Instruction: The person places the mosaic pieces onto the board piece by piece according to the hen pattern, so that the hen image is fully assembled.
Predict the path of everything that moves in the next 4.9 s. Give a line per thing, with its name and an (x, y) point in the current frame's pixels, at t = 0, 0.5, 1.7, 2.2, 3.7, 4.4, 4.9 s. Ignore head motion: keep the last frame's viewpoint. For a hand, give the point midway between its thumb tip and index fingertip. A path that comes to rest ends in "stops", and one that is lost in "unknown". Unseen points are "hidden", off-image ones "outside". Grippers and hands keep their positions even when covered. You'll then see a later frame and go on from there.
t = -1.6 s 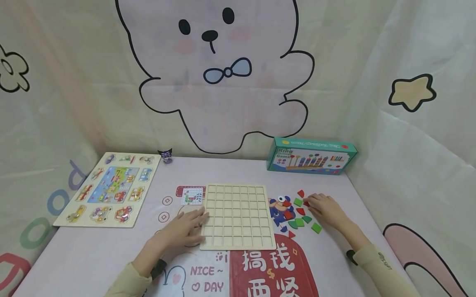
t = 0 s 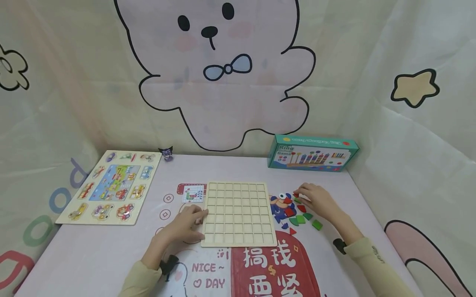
red triangle mosaic piece: (296, 196) (283, 195) (244, 199) (230, 199) (214, 200) stops
right hand: (300, 200) (286, 198) (246, 203) (232, 203) (215, 202) stops

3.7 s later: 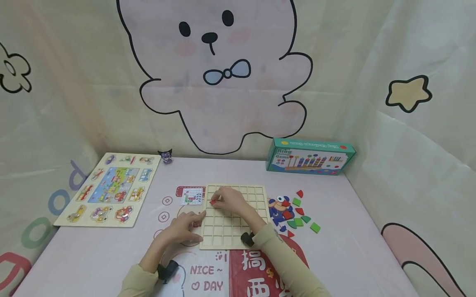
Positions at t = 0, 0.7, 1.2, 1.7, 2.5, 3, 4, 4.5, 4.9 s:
right hand: (214, 204) (213, 205) (215, 205) (217, 204) (234, 200) (256, 196) (293, 195) (301, 195) (303, 196)

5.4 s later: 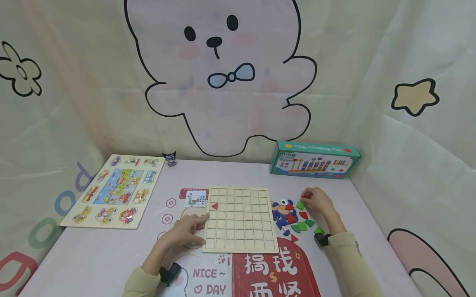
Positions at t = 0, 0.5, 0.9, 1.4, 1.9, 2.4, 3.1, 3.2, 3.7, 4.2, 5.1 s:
red quarter-circle mosaic piece: (305, 196) (306, 196) (304, 194) (297, 191) (287, 189) (275, 189) (257, 190) (254, 190) (243, 192) (236, 194) (225, 198)
right hand: (306, 200) (307, 200) (305, 195) (298, 193) (288, 190) (277, 190) (259, 191) (256, 191) (244, 195) (237, 196) (227, 199)

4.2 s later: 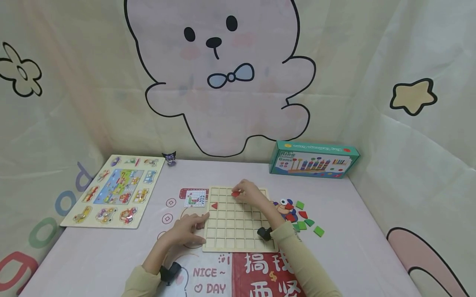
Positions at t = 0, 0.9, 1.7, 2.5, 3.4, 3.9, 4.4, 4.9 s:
red quarter-circle mosaic piece: (236, 194) (225, 198) stops
right hand: (237, 195) (226, 199) (225, 199) (226, 198) (233, 199) (245, 199) (259, 198) (273, 198)

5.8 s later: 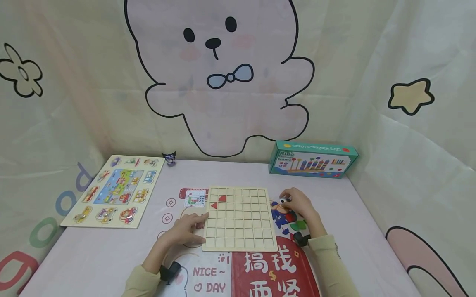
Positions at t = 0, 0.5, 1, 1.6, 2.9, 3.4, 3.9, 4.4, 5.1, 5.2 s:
white eye mosaic piece: (283, 200) (282, 200) (276, 200) (265, 200) (234, 203) (227, 204) (224, 205) stops
right hand: (285, 202) (283, 203) (279, 202) (266, 203) (235, 205) (226, 206) (224, 207) (226, 206) stops

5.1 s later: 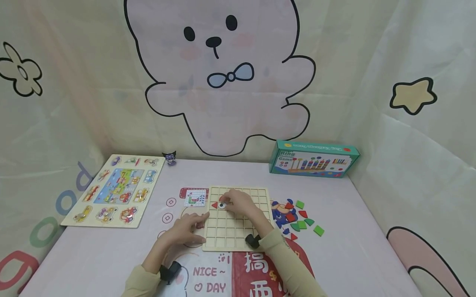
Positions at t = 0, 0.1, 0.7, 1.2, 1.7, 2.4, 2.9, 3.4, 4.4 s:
right hand: (226, 205) (228, 206) (240, 206) (256, 206) (272, 206) (293, 204) (302, 203) stops

